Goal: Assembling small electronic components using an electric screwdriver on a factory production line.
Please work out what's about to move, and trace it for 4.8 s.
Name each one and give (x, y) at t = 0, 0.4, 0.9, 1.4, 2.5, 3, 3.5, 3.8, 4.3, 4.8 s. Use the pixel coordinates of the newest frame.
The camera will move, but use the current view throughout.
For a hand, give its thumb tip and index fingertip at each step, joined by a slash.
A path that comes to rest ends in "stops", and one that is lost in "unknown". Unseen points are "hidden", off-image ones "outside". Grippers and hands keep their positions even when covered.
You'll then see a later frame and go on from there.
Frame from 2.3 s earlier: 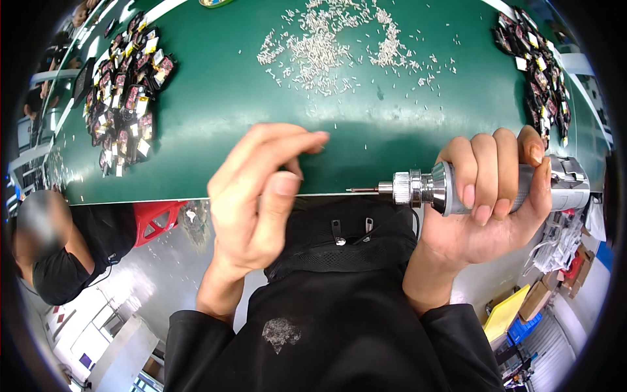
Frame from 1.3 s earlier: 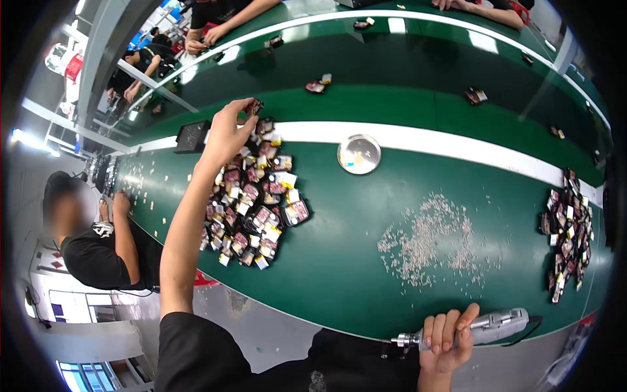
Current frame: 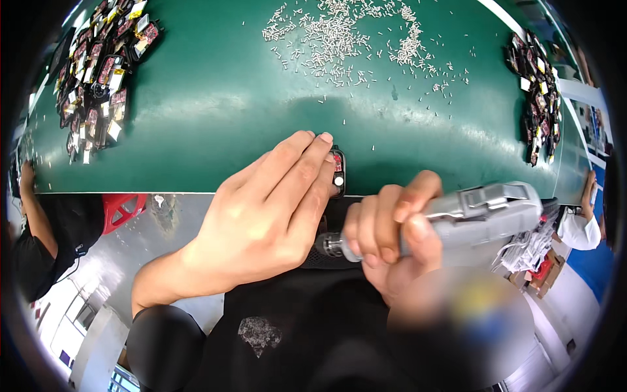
silver electric screwdriver: (431, 223) (479, 180) (453, 155) (499, 150) (490, 183) (503, 200) (507, 227) (504, 219) (504, 207) (465, 181)
tiny silver screw: hidden hidden hidden hidden hidden hidden (364, 215) (365, 214) (380, 203) hidden
left hand: (307, 187)/(326, 159) (301, 204)/(319, 163) (309, 202)/(322, 169) (302, 202)/(320, 160) (236, 31)/(243, 18) (319, 115)/(306, 133) (361, 196)/(356, 216) (363, 201)/(357, 219) (361, 180)/(354, 186) unknown
right hand: (414, 219)/(409, 207) (583, 171)/(546, 161) (547, 123)/(499, 134) (520, 144)/(475, 136) (489, 168)/(480, 168) (522, 177)/(515, 178) (569, 219)/(561, 215) (569, 208)/(561, 206) (563, 199)/(554, 191) (480, 155)/(463, 159)

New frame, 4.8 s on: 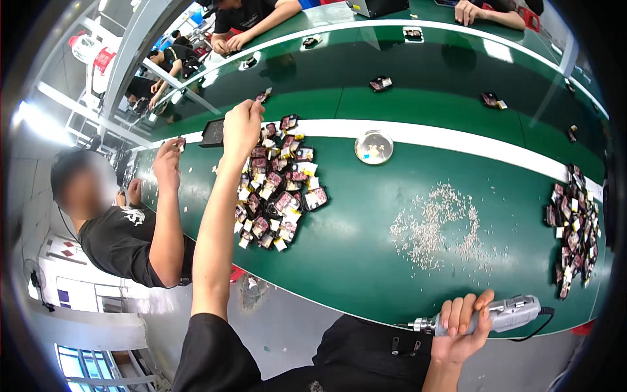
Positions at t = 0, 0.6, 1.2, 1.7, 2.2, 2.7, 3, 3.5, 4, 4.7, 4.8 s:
silver electric screwdriver: (478, 318) (480, 318) (435, 338) (437, 338) (461, 308) (447, 302) (465, 308) (493, 320) (495, 322) stops
small black electronic module: (264, 95) (306, 110) (397, 298) (406, 306) (404, 307) (407, 305) (406, 308) hidden hidden hidden hidden
left hand: (261, 107)/(257, 111) (308, 121)/(307, 105) (384, 297)/(399, 288) (386, 313)/(401, 297) (383, 318)/(402, 299) (387, 316)/(402, 298) (383, 316)/(401, 298) (292, 196)/(296, 178) (384, 217)/(390, 211) (384, 270)/(380, 274) (386, 277)/(383, 280)
right hand: (490, 303)/(481, 306) (485, 309)/(478, 311) (422, 336)/(421, 332) (426, 337)/(426, 332) (506, 297)/(475, 296) (465, 288)/(450, 296) (461, 315)/(462, 299) (506, 308)/(498, 311) stops

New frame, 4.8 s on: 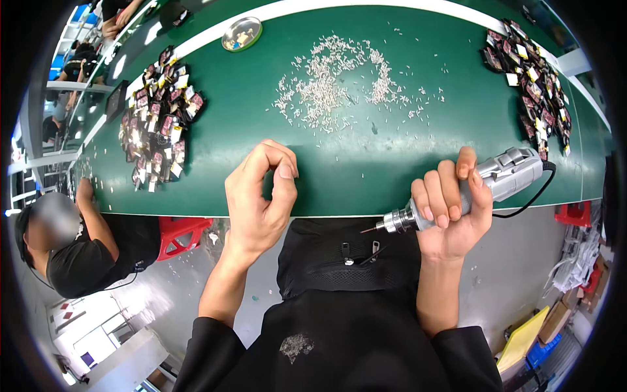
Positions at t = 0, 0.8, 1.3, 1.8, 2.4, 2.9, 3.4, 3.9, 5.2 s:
silver electric screwdriver: (465, 194) (461, 209) (461, 212) (457, 219) (470, 184) (450, 173) (454, 176) (428, 179) (407, 208)
small black electronic module: hidden hidden hidden hidden hidden (152, 43) (178, 37) (305, 187) (333, 200)
tiny silver screw: hidden hidden (351, 223) (351, 220) (349, 201) (334, 203) (338, 203) (320, 216) hidden
left hand: (286, 161)/(283, 166) (337, 212)/(342, 207) (338, 215)/(347, 219) (348, 214)/(347, 218) (235, 159)/(239, 154) (156, 42)/(144, 48) (177, 47)/(175, 32) (291, 204)/(303, 175) (310, 223)/(320, 189)
right hand: (477, 170)/(467, 174) (520, 178)/(504, 176) (524, 185)/(509, 179) (522, 197)/(503, 193) (502, 156)/(487, 158) (456, 152)/(447, 158) (458, 159)/(448, 162) (439, 155)/(431, 158) (472, 189)/(429, 190)

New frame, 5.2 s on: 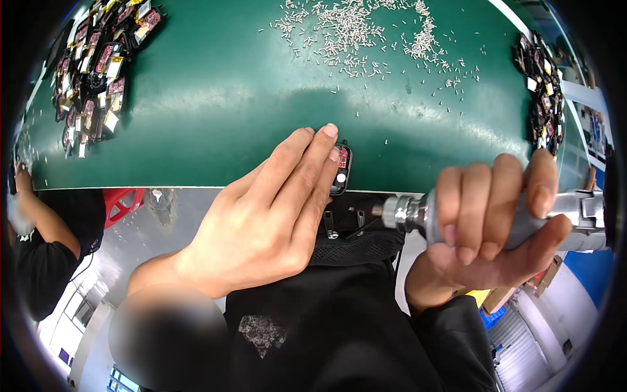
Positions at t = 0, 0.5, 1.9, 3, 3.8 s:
silver electric screwdriver: (495, 218) (469, 155) (529, 180) hidden (519, 222)
small black electronic module: (340, 169) (340, 169) (326, 175) hidden hidden
left hand: (302, 196)/(328, 154) (300, 192)/(320, 156) (294, 191)/(314, 154) (242, 41)/(245, 30) (377, 204)/(376, 214)
right hand: (568, 224)/(534, 210) (566, 136)/(521, 132) (536, 206)/(519, 167) unknown

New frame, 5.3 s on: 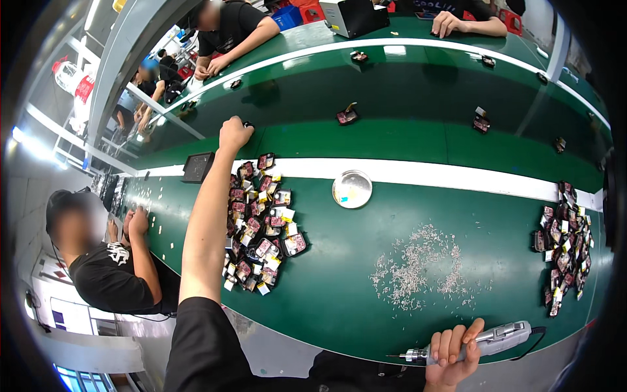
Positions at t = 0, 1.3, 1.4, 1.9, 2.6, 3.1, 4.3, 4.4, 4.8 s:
silver electric screwdriver: (470, 344) (417, 370) (418, 370) (438, 354) (427, 355) (440, 356) (482, 357) stops
small black electronic module: (248, 126) (390, 342) (390, 342) (390, 344) (392, 345) (389, 346) hidden hidden hidden
left hand: (254, 127)/(241, 124) (373, 349)/(383, 336) (371, 349)/(383, 336) (368, 351)/(382, 336) (374, 351)/(383, 339) (373, 354)/(387, 338) (368, 250)/(370, 249) (359, 243)/(355, 245) (378, 331)/(382, 329)
right hand: (476, 335)/(470, 337) (403, 363)/(400, 362) (405, 365)/(402, 363) (479, 351)/(452, 350) (453, 352)/(433, 355) (416, 359)/(424, 349) (484, 351)/(477, 353) (484, 351)/(477, 353) (494, 347)/(485, 351)

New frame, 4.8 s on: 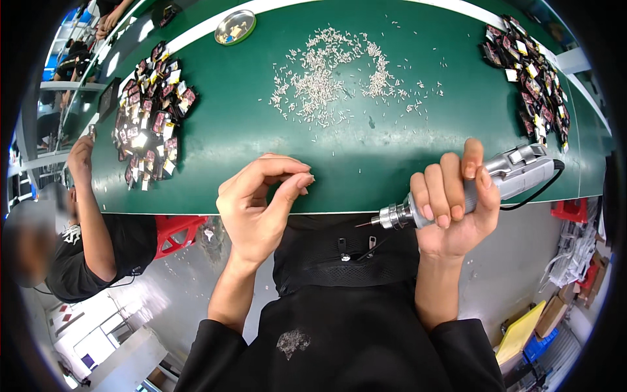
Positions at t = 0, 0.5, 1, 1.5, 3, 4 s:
silver electric screwdriver: (467, 190) (461, 214) (458, 198) (436, 184) (371, 235) (400, 171)
small black electronic module: hidden hidden hidden (150, 28) (301, 183) (318, 194)
tiny silver screw: (312, 178) (341, 218) (351, 210) (322, 211) hidden hidden
left hand: (300, 173)/(302, 168) (331, 215)/(340, 218) (349, 209)/(348, 205) (139, 57)/(142, 56) (300, 187)/(307, 170) (308, 220)/(319, 186)
right hand: (481, 166)/(469, 172) (533, 191)/(515, 188) (515, 170)/(495, 170) (445, 157)/(436, 165) (349, 230)/(346, 230) (466, 120)/(416, 135)

